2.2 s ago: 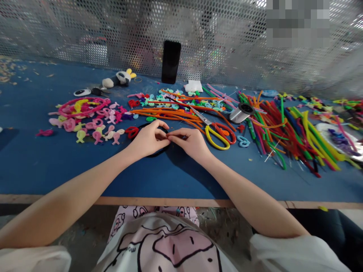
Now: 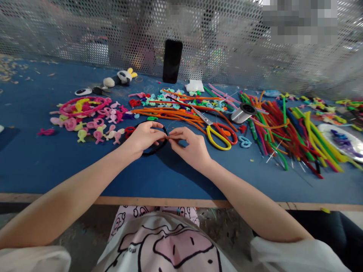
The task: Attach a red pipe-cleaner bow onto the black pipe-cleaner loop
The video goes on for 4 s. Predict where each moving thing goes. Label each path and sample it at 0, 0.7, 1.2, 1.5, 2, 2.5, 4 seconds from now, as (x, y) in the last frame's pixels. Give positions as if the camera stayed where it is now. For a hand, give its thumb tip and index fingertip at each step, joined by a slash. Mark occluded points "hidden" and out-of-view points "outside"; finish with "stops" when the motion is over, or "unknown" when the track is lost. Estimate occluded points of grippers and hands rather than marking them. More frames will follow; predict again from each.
black pipe-cleaner loop with red bow: (151, 138) (153, 141) (154, 140) (154, 140) (154, 138) (155, 138) (159, 133)
left hand: (167, 136)/(163, 129) (174, 141)/(165, 130) (169, 135)/(166, 129) (166, 134)/(166, 132) (168, 139)/(170, 137) (173, 138)/(170, 138) (171, 127)/(168, 128)
right hand: (172, 141)/(171, 136) (169, 141)/(171, 127) (171, 138)/(175, 135) (173, 139)/(177, 136) (174, 137)/(179, 137) (175, 137)/(181, 137) (176, 135)/(182, 129)

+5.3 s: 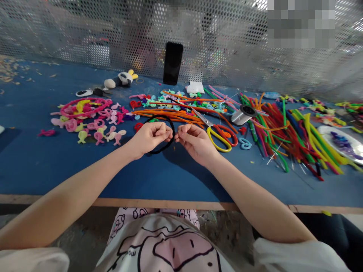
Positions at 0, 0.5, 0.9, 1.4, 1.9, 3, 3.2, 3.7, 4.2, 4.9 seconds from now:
left hand: (169, 137)/(156, 136) (168, 138)/(157, 137) (166, 139)/(168, 134) (164, 144)/(165, 144) (166, 137)/(165, 139) (171, 128)/(169, 129) (171, 127)/(169, 128) (173, 132)/(169, 124) (173, 139)/(167, 127) (177, 141)/(171, 130)
right hand: (178, 134)/(184, 134) (180, 135)/(183, 137) (177, 133)/(181, 133) (193, 119)/(191, 141) (201, 119)/(203, 112) (177, 131)/(175, 133) (177, 132)/(174, 134) (180, 132)/(176, 129) (178, 135)/(173, 134) (175, 133)/(173, 131)

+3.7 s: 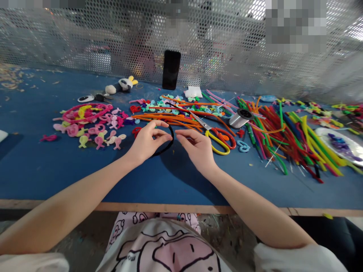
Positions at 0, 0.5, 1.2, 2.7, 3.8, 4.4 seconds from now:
left hand: (172, 135)/(168, 128) (172, 142)/(166, 131) (175, 144)/(170, 133) (173, 144)/(169, 134) (168, 138)/(167, 137) (169, 139)/(169, 136)
right hand: (178, 136)/(175, 133) (176, 138)/(172, 137) (174, 136)/(171, 135) (175, 143)/(173, 146) (172, 149)/(169, 146) (175, 139)/(172, 139)

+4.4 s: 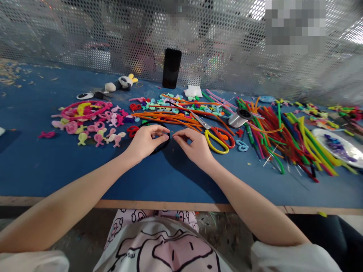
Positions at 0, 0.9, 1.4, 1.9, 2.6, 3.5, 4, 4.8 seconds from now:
left hand: (169, 137)/(169, 134) (170, 140)/(165, 131) (170, 143)/(165, 133) (167, 141)/(164, 134) (171, 142)/(164, 131) (170, 142)/(162, 133) (171, 141)/(161, 131) (172, 141)/(166, 133)
right hand: (175, 137)/(172, 138) (174, 138)/(170, 137) (173, 141)/(172, 143) (175, 146)/(171, 143) (173, 139)/(168, 140) (173, 141)/(170, 142) stops

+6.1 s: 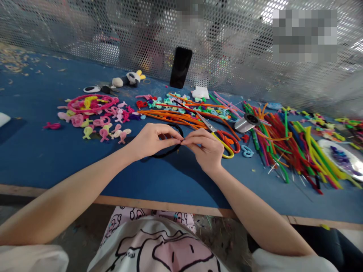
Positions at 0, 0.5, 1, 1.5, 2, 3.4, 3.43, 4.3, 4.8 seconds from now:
black pipe-cleaner loop with red bow: (166, 141) (164, 142) (162, 142) (162, 136) (163, 135) (157, 126) (157, 126) (161, 133) (161, 133)
left hand: (181, 141)/(182, 141) (178, 146)/(178, 147) (176, 144)/(175, 146) (173, 133)/(171, 135) (172, 132)/(170, 130) (166, 135)/(162, 132) (166, 135)/(162, 132) (172, 138)/(178, 134) (172, 137)/(171, 138)
right hand: (185, 141)/(181, 143) (182, 146)/(178, 147) (179, 145)/(177, 146) (183, 137)/(185, 138) (178, 139)/(180, 139) (180, 138)/(182, 140) (180, 137)/(182, 139) (179, 144)/(179, 144) (180, 144)/(181, 144)

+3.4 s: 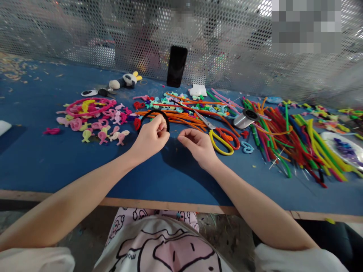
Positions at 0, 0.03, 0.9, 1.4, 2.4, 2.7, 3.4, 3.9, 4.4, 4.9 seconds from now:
black pipe-cleaner loop with red bow: (154, 126) (154, 126) (159, 133) (159, 133) (158, 131) (158, 128) (160, 130) (155, 133) (167, 129) (169, 129)
left hand: (164, 135)/(159, 132) (163, 135)/(159, 131) (170, 137)/(176, 133) (170, 136)/(170, 138) (169, 132)/(169, 136) (171, 127)/(168, 130) (176, 127)/(169, 132) (178, 131)/(172, 135) (171, 127)/(170, 129) (179, 145)/(178, 145)
right hand: (178, 137)/(180, 139) (178, 136)/(180, 138) (178, 143)/(178, 143) (179, 143)/(180, 143) (182, 140)/(185, 142) (185, 133)/(191, 136) (190, 124)/(192, 130) (190, 126)/(193, 132) (195, 121)/(198, 125) (196, 120)/(197, 123)

